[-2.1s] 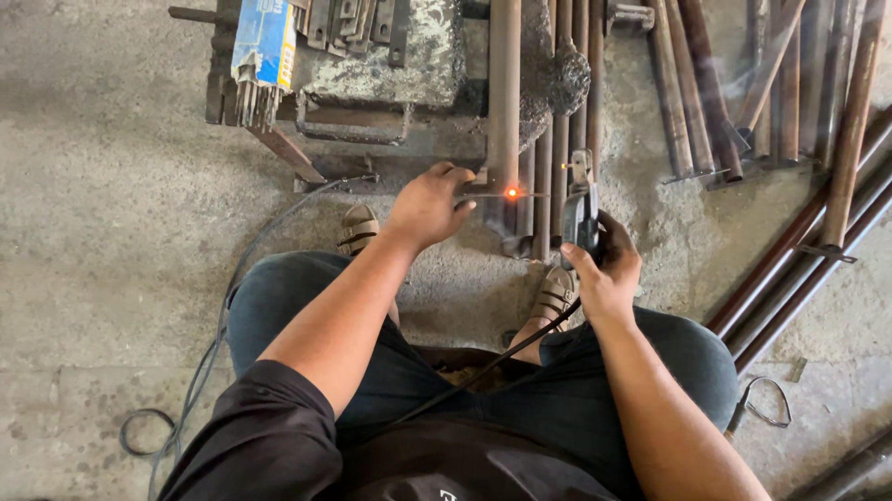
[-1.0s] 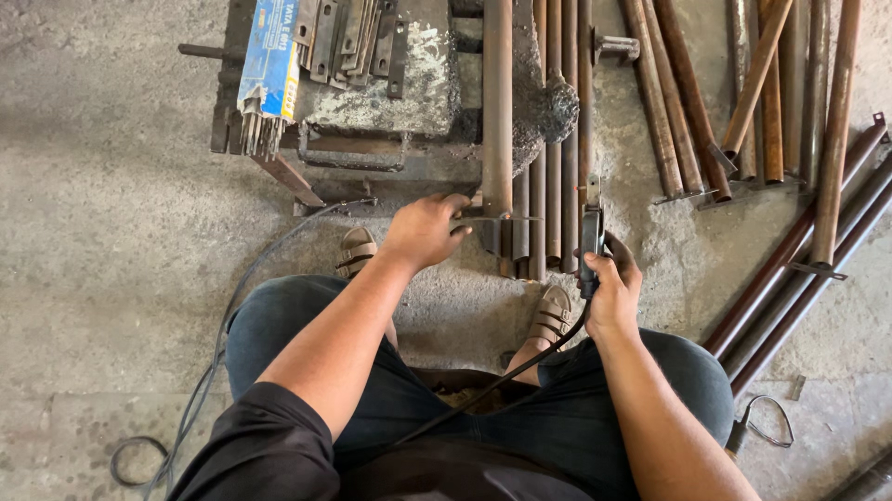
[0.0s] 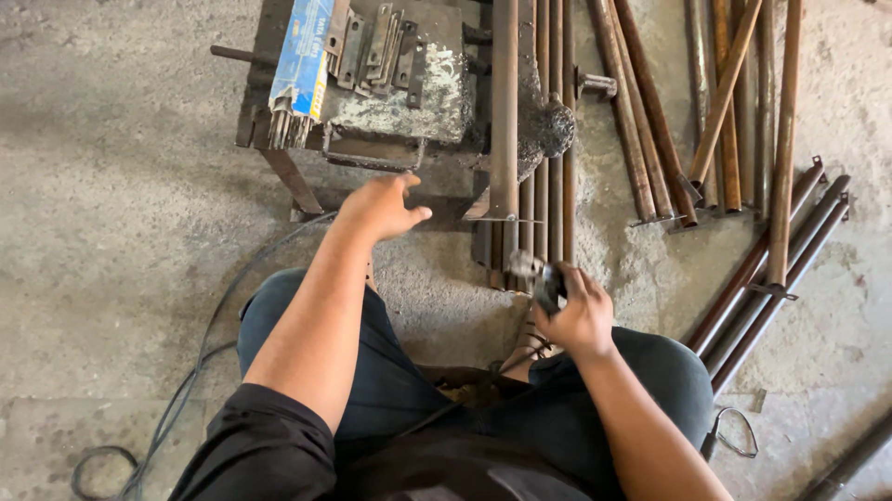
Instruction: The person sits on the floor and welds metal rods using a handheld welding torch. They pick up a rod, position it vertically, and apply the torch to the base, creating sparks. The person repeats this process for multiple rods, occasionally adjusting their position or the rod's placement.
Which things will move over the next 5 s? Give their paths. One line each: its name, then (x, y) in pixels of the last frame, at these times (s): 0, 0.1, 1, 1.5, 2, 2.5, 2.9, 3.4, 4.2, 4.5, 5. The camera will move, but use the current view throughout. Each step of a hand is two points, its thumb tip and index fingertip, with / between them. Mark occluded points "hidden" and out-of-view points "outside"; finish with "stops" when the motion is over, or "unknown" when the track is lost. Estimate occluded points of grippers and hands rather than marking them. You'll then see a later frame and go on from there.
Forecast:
black welding electrode holder: (542, 281) (556, 267) (552, 267) (553, 274) (550, 270) (555, 263) (567, 271) (574, 263) (583, 257) stops
thin welding electrode: hidden hidden (272, 136) (267, 147) (133, 364) (268, 398) (385, 316) (420, 283) (452, 293) (457, 295) (485, 269)
left hand: (427, 216)/(414, 180) (411, 200)/(396, 168) (267, 145)/(261, 152) (269, 157)/(270, 169) (118, 380)/(108, 374) (240, 279)/(246, 285) (436, 309)/(429, 309) (467, 275)/(465, 275) (503, 282)/(501, 276) (509, 284)/(506, 280) (491, 276)/(491, 268)
right hand: (543, 293)/(563, 263) (553, 275)/(574, 253) (541, 281)/(561, 253) (542, 290)/(563, 257) (539, 288)/(562, 257) (542, 280)/(567, 247) (555, 288)/(590, 254) (563, 283)/(585, 258) (569, 281)/(572, 268) (569, 282)/(572, 269) (572, 284)/(585, 254)

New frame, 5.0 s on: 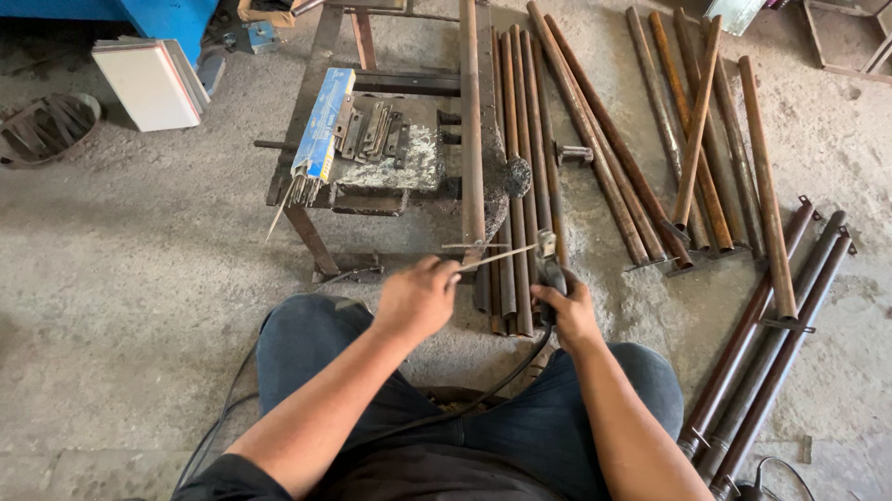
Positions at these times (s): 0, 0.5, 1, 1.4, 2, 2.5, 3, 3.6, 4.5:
black welding electrode holder: (549, 273) (550, 261) (576, 270) (606, 283) (594, 283) (576, 249) (654, 189) (501, 147) (487, 141)
thin welding electrode: (449, 273) (468, 199) (515, 203) (577, 222) (550, 231) (526, 213) (577, 143) (433, 160) (427, 158)
left hand: (454, 277)/(455, 272) (408, 201)/(397, 185) (432, 193)/(422, 163) (397, 179)/(392, 175) (402, 178)/(398, 174) (402, 182)/(399, 178) (400, 178)/(397, 174) (390, 174)/(384, 170) (388, 174)/(383, 169)
right hand: (537, 292)/(549, 270) (549, 276)/(539, 260) (570, 278)/(575, 257) (592, 271)/(607, 272) (586, 262)/(597, 266) (551, 261)/(567, 250) (616, 222)/(670, 186) (488, 196)/(503, 123) (475, 185)/(487, 116)

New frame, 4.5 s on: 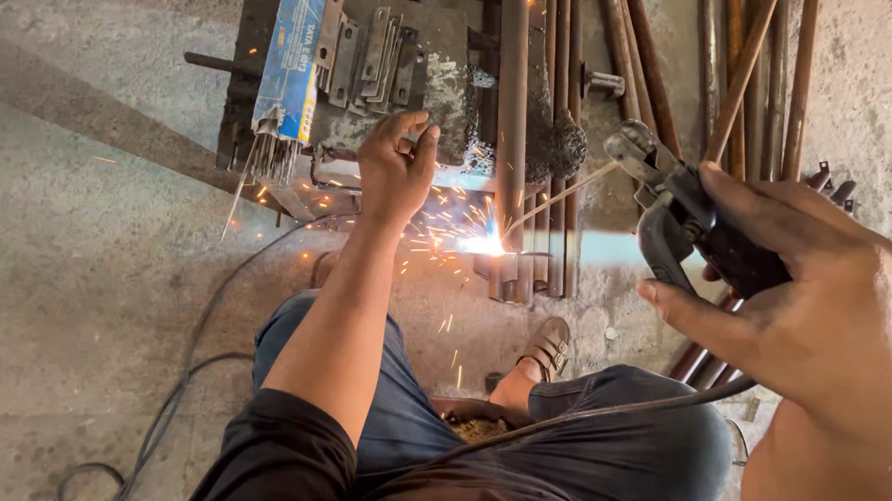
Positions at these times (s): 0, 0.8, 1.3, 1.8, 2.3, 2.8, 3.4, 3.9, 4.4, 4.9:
black welding electrode holder: (697, 223) (722, 210) (707, 213) (709, 210) (747, 200) (744, 219) (719, 223) (756, 214) (759, 228) (750, 230)
thin welding electrode: (560, 195) (569, 186) (567, 193) (569, 193) (590, 174) (591, 195) (580, 200) (604, 174) (620, 200) (617, 202)
right hand: (651, 287)/(711, 172) (678, 281)/(743, 168) (667, 282)/(718, 171) (671, 281)/(720, 170) (692, 269)/(760, 157) (699, 288)/(774, 183) (676, 289)/(727, 183) (703, 286)/(767, 175) (705, 284)/(774, 191) (705, 288)/(763, 195)

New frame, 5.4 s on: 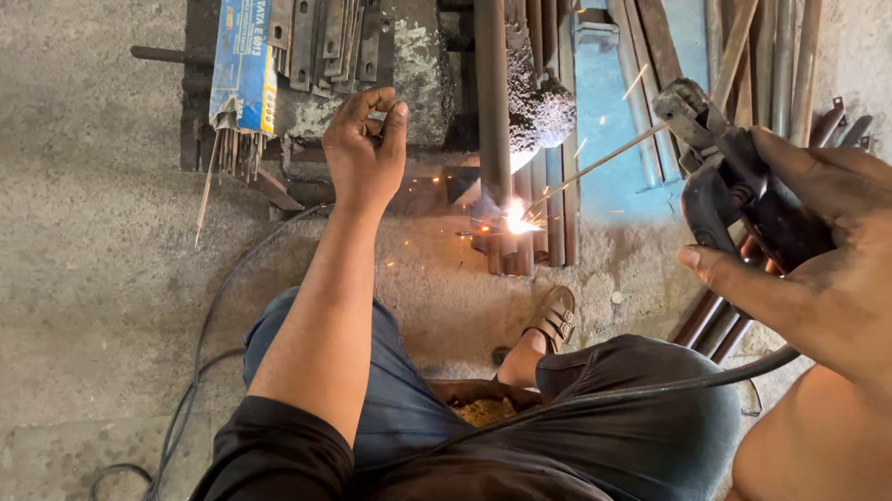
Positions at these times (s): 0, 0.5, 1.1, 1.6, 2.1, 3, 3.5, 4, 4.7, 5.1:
black welding electrode holder: (737, 185) (737, 187) (827, 167) (722, 386) (669, 380) (662, 374) (658, 366) (656, 366) (762, 292) (695, 254)
thin welding electrode: (592, 167) (596, 167) (658, 111) (611, 266) (585, 276) (579, 278) (580, 269) (575, 272) (773, 103) (703, 140)
left hand: (401, 106)/(391, 93) (402, 106)/(392, 92) (401, 102)/(392, 92) (404, 96)/(394, 87) (403, 95)/(392, 83) (400, 87)/(382, 75) (389, 85)/(380, 72) (386, 83)/(376, 70) (391, 102)/(382, 90) (455, 114)/(441, 96)
right hand: (693, 257)/(759, 138) (693, 253)/(726, 161) (740, 252)/(787, 197) (661, 400)/(735, 346) (622, 396)/(696, 347) (614, 390)/(683, 340) (609, 381)/(677, 334) (610, 380)/(671, 333) (818, 271)/(778, 263) (728, 233)/(703, 240)

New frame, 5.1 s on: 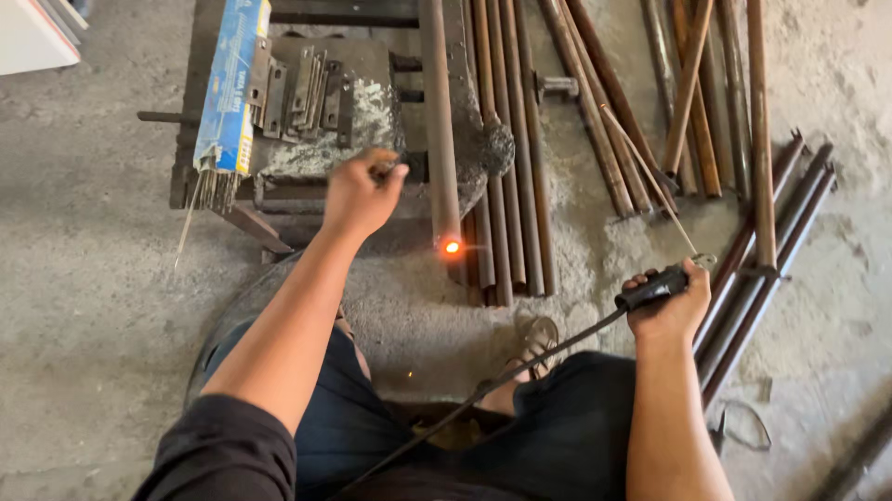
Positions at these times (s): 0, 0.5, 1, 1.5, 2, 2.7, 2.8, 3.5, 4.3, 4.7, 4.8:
black welding electrode holder: (661, 285) (677, 287) (675, 296) (681, 316) (706, 338) (691, 347) (695, 349) (697, 356) (682, 366) (659, 360) (652, 351)
thin welding electrode: (649, 177) (673, 181) (672, 194) (702, 214) (774, 243) (724, 252) (720, 253) (696, 272) (685, 282) (665, 278) (659, 270)
rusty steel pipe with end plate: (439, 122) (458, 116) (466, 158) (453, 118) (748, 81) (709, 43) stops
plain rusty steel pipe: hidden hidden hidden (617, 104) (617, 104) (617, 104) (617, 104) (579, 88) (578, 76) (562, 56) (542, 76)
left hand: (405, 165)/(394, 151) (461, 151)/(435, 118) (472, 228)/(458, 230) (446, 233)/(418, 228) (699, 89)/(647, 59) (434, 320)/(420, 306) (434, 322)/(421, 311) (491, 303)/(466, 305) (513, 300)/(496, 298) (520, 251)/(515, 258) (525, 205)/(515, 217)
right hand: (687, 262)/(667, 271) (707, 264)/(693, 270) (704, 274)/(687, 280) (716, 298)/(696, 302) (745, 337)/(721, 328) (728, 335)/(708, 333) (729, 337)/(707, 335) (723, 349)/(706, 346) (704, 355)/(691, 356) (679, 340)/(671, 345) (670, 332)/(664, 338)

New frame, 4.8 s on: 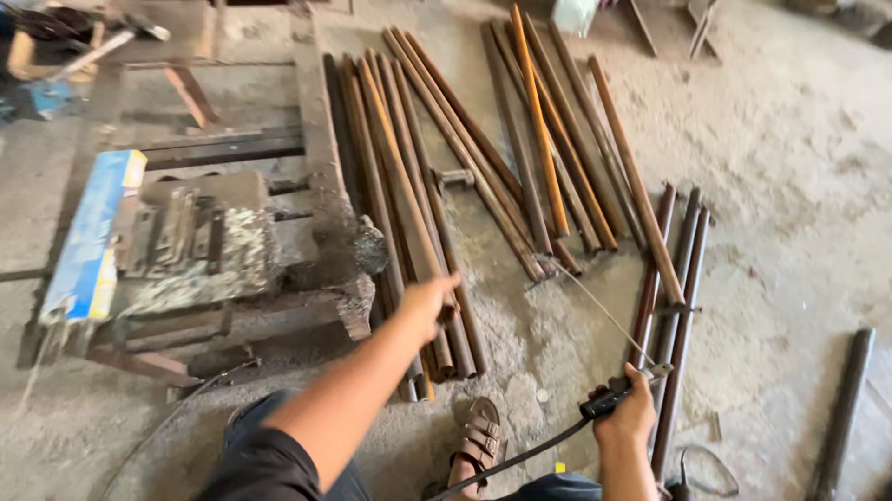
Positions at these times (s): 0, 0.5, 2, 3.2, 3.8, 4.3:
black welding electrode holder: (617, 394) (579, 338) (567, 331) (562, 321) stops
thin welding electrode: (604, 309) (566, 252) (535, 248) (514, 240) stops
plain rusty steel pipe: (403, 188) (365, 205) (306, 163) (317, 189) (316, 167) (321, 179)
left hand: (456, 277)/(450, 290) (393, 301)/(389, 306) (391, 300)/(379, 288) (381, 293)/(367, 287) (390, 311)/(370, 285) (390, 305)/(367, 282)
right hand: (629, 371)/(625, 377) (598, 311)/(593, 322) (576, 299)/(573, 305) (566, 290)/(568, 297) stops

